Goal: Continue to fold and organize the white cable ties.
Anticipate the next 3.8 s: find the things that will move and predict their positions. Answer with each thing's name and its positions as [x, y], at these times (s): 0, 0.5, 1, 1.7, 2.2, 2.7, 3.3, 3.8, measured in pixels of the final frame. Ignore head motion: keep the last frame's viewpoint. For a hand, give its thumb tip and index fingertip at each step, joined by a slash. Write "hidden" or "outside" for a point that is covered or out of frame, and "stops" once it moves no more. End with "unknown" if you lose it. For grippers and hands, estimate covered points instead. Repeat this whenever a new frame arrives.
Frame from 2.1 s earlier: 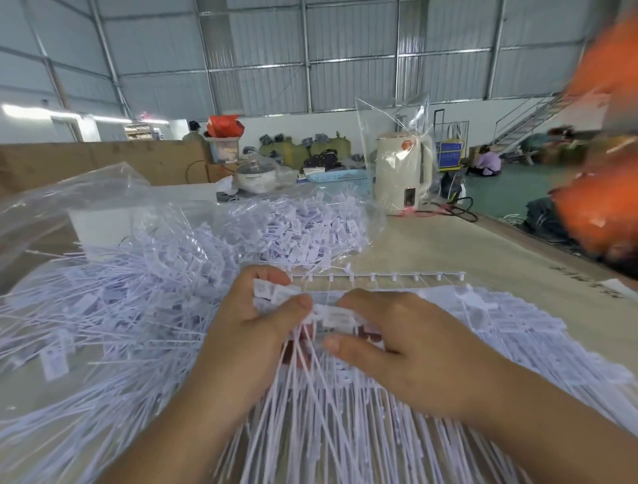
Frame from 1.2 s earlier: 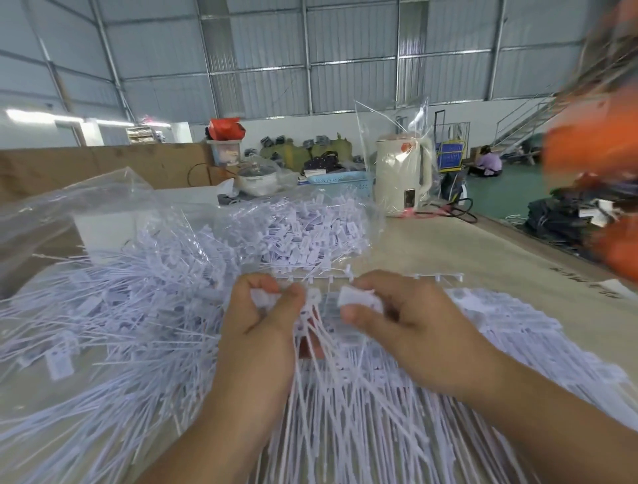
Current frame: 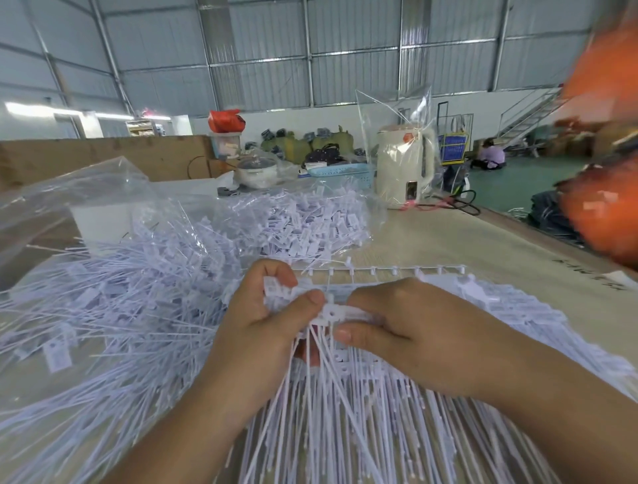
left hand: [329, 295]/[299, 289] [295, 273]/[278, 276] [317, 283]/[300, 282] [326, 293]/[299, 283] [318, 287]/[296, 277] [319, 276]/[293, 266] [339, 299]/[302, 271] [345, 318]/[310, 275]
right hand: [328, 328]/[362, 340] [318, 306]/[370, 327] [312, 318]/[323, 290] [327, 317]/[379, 346] [321, 313]/[377, 336] [318, 305]/[340, 311] [328, 315]/[317, 282] [332, 340]/[313, 267]

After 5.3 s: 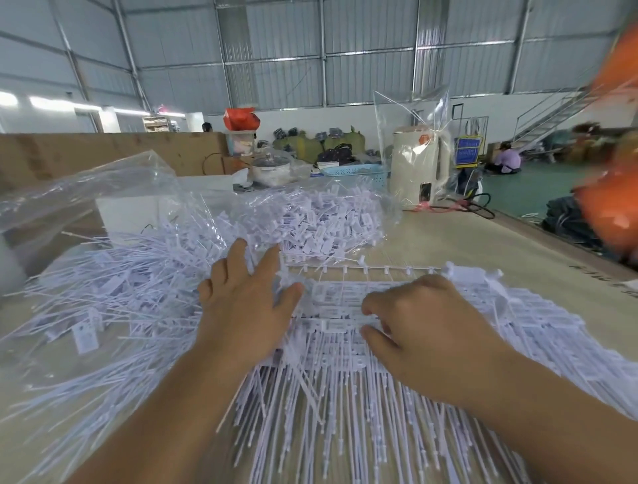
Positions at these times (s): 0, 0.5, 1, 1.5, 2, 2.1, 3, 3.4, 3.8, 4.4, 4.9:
bunch of white cable ties: [291, 344] [305, 374] hidden hidden hidden hidden hidden hidden hidden hidden hidden
strip of white cable ties: [349, 325] [349, 325] [356, 320] [396, 299] [420, 255] [411, 258] [378, 302] [380, 311] [367, 293] [369, 310] [378, 317]
left hand: [298, 279]/[272, 236] [329, 301]/[320, 247] [327, 306]/[335, 292] [297, 318]/[317, 295] [307, 310]/[316, 299] [316, 309]/[317, 297] [345, 285]/[356, 293] [358, 293]/[369, 307] [328, 275]/[341, 309] [356, 275]/[369, 300] [366, 299]/[381, 299]
right hand: [357, 317]/[364, 319] [347, 342]/[346, 309] [375, 317]/[366, 298] [419, 304]/[407, 300] [431, 261]/[444, 259] [418, 264]/[434, 261] [370, 310]/[376, 305] [361, 322]/[370, 318] [353, 298]/[381, 308] [354, 322]/[343, 258] [364, 327]/[386, 333]

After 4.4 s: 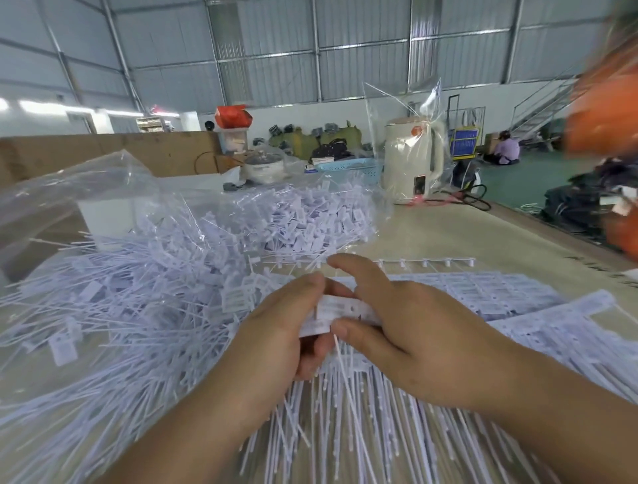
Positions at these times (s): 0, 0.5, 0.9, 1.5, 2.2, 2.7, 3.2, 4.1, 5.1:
strip of white cable ties: [347, 312] [357, 320] [350, 291] [344, 337] [340, 306] [313, 295] [332, 326] [328, 299] [338, 299]
left hand: [333, 275]/[349, 301] [343, 301]/[361, 300] [320, 271]/[347, 273] [346, 286]/[349, 312] [326, 282]/[324, 300] [304, 268]/[304, 299] [356, 313]/[355, 327] [331, 282]/[319, 307] [336, 284]/[321, 304]
right hand: [331, 325]/[320, 257] [343, 331]/[369, 335] [340, 295]/[376, 313] [316, 361]/[309, 259] [344, 315]/[392, 326] [367, 272]/[393, 286] [325, 359]/[316, 294] [380, 263]/[391, 286] [335, 304]/[375, 327]

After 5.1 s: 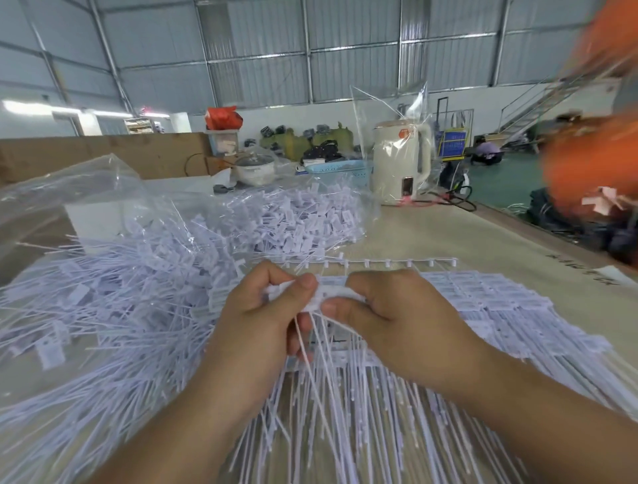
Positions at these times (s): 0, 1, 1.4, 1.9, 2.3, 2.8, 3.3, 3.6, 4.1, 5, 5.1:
strip of white cable ties: [321, 297] [317, 313] [304, 298] [314, 311] [307, 297] [313, 314] [307, 309] [303, 296] [310, 304] [297, 295] [298, 296]
left hand: [318, 283]/[304, 303] [327, 300]/[317, 303] [305, 286]/[314, 292] [340, 316]/[334, 302] [308, 288]/[310, 279] [321, 292]/[332, 291] [316, 303]/[313, 281] [312, 285]/[307, 272] [325, 297]/[326, 279] [311, 297]/[305, 273] [312, 297]/[304, 271]
right hand: [319, 303]/[357, 324] [326, 318]/[369, 335] [352, 266]/[366, 286] [301, 343]/[300, 271] [319, 299]/[362, 325] [300, 344]/[300, 256] [328, 325]/[364, 340] [320, 303]/[375, 325] [303, 339]/[300, 257] [330, 293]/[364, 327] [361, 245]/[370, 289]

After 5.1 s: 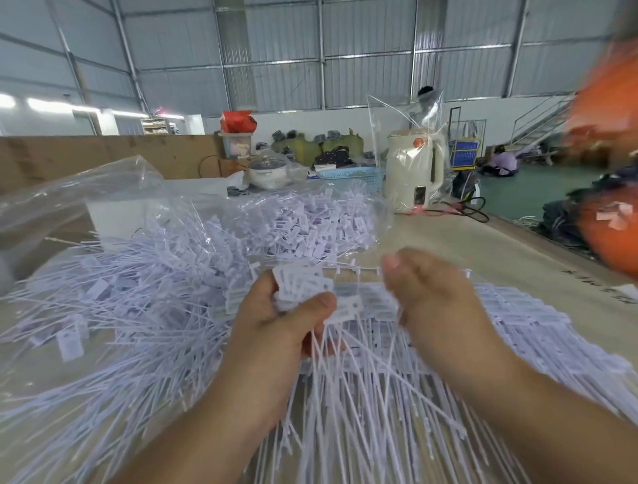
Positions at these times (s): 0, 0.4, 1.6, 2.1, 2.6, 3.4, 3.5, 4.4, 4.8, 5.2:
strip of white cable ties: [317, 301] [316, 302] [353, 303] [350, 285] [299, 307] [287, 399] hidden hidden hidden hidden
strip of white cable ties: hidden hidden hidden hidden [430, 318] [366, 316] [366, 315] [393, 282] [416, 261] [430, 233]
left hand: [333, 303]/[325, 277] [339, 315]/[336, 286] [346, 289]/[321, 257] [367, 355]/[368, 296] [312, 321]/[282, 292] [304, 311]/[305, 276] [295, 305]/[295, 269] [336, 318]/[312, 316] [313, 304]/[314, 302] [321, 292]/[326, 304]
right hand: [382, 254]/[391, 298] [338, 310]/[337, 288] [334, 321]/[327, 292] [337, 288]/[335, 262] [344, 347]/[341, 328] [369, 321]/[357, 302] [374, 319]/[359, 302] [409, 288]/[403, 286] [425, 279]/[424, 276] [444, 253]/[423, 248]

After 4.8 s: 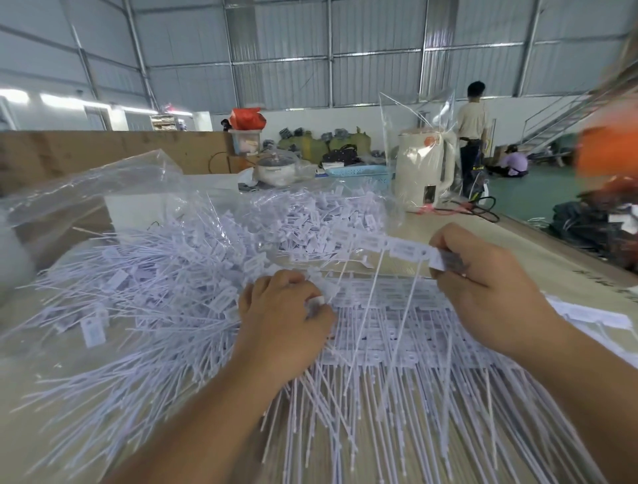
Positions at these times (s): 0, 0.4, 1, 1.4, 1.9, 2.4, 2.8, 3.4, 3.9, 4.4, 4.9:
strip of white cable ties: [431, 256] [445, 229] [390, 290] [384, 314] [392, 309] [390, 326] [404, 329] [400, 314] [392, 332] [401, 323] [412, 289]
left hand: [327, 297]/[327, 296] [337, 285]/[340, 297] [283, 242]/[334, 272] [310, 294]/[337, 299] [325, 315]/[321, 285] [376, 332]/[365, 305] [397, 342]/[380, 356] [394, 323]/[381, 274] [399, 323]/[393, 307] [378, 305]/[384, 322] [398, 308]/[397, 315]
right hand: [439, 274]/[439, 271] [459, 249]/[439, 243] [413, 301]/[395, 299] [387, 316]/[385, 312] [384, 313]/[405, 318] [375, 339]/[383, 338] [388, 337]/[409, 338] [387, 315]/[427, 336] [372, 345]/[375, 345] [384, 330]/[392, 330] [394, 294]/[398, 285]

